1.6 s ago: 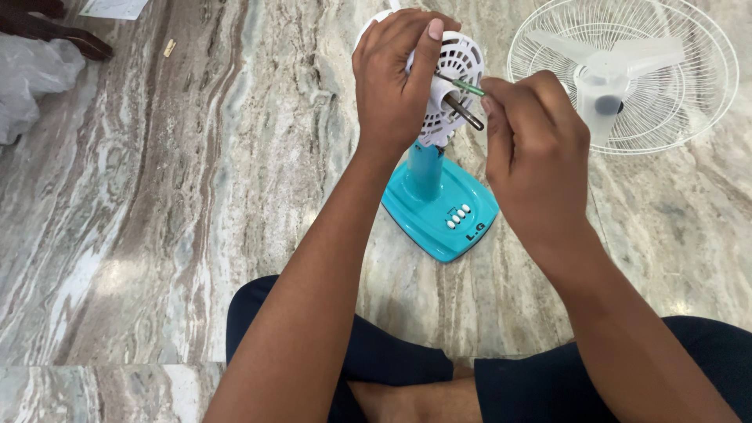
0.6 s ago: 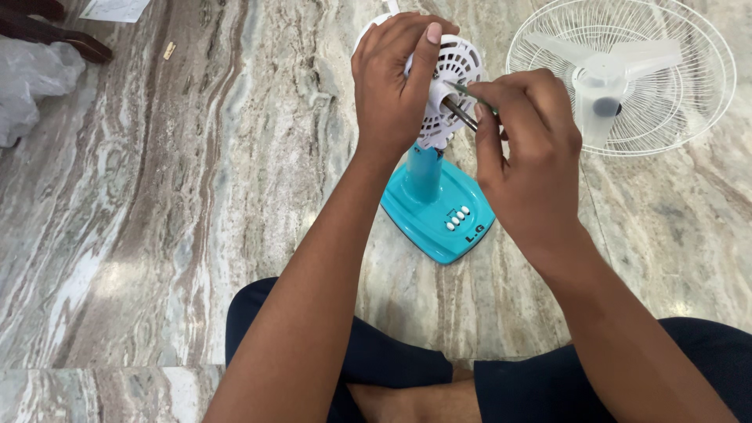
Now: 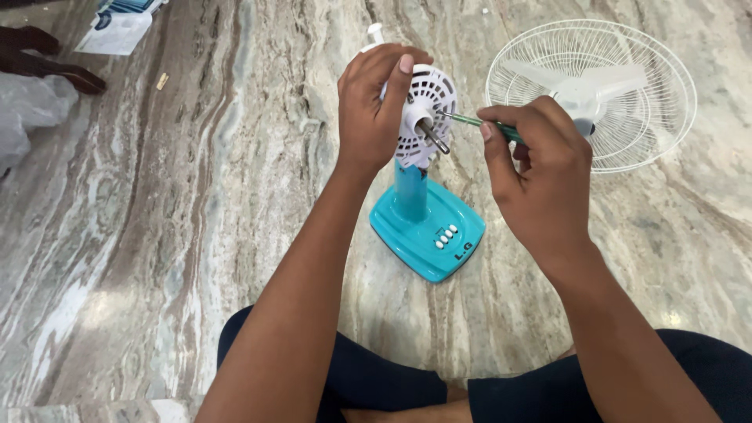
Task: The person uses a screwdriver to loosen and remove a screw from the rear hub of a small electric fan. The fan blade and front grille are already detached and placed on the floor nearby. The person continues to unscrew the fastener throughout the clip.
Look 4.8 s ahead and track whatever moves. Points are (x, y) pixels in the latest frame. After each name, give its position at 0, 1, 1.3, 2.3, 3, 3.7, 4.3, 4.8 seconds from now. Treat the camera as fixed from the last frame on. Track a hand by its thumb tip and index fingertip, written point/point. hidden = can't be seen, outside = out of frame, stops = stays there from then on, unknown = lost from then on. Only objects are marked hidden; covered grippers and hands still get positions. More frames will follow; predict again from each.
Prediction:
green-handled screwdriver: (491, 126) (502, 131) (498, 137) (475, 130) (467, 132) stops
left hand: (407, 54)/(421, 63) (310, 209)/(279, 186) (341, 94)/(324, 57) (467, 64)/(448, 70) (468, 58)/(452, 60) (467, 56)/(450, 72) (471, 56)/(454, 60) (470, 55)/(453, 59)
right hand: (485, 124)/(483, 115) (499, 142)/(498, 120) (488, 146)/(491, 126) (476, 141)/(477, 124) (473, 140)/(471, 130) (466, 142)/(465, 118) (477, 138)/(465, 120) (476, 136)/(469, 115)

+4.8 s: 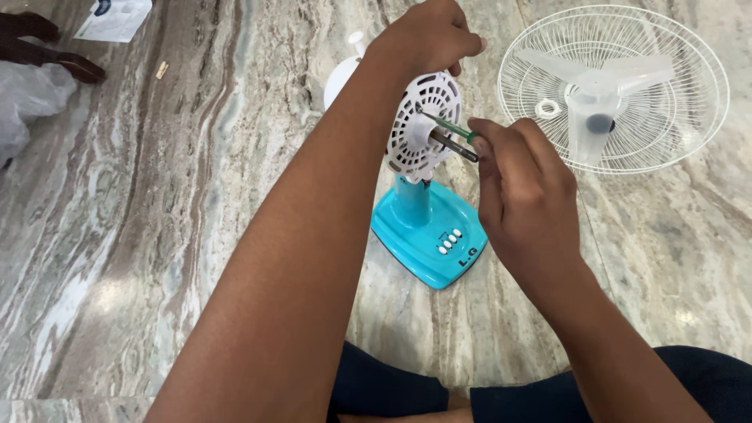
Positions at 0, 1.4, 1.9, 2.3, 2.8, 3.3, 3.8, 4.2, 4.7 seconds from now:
green-handled screwdriver: (468, 135) (467, 128) (473, 132) (465, 132) (468, 133) (458, 130) (468, 132) (470, 129) (457, 124)

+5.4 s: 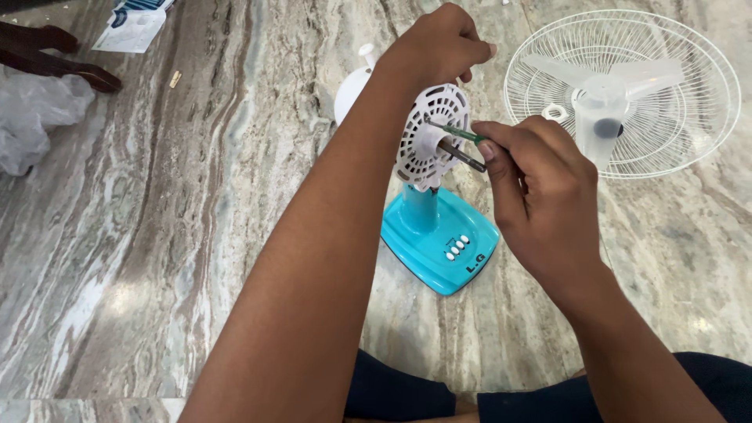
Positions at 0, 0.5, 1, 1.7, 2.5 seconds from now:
left hand: (489, 51)/(471, 54) (498, 2)/(491, 5) (413, 201)/(433, 75) stops

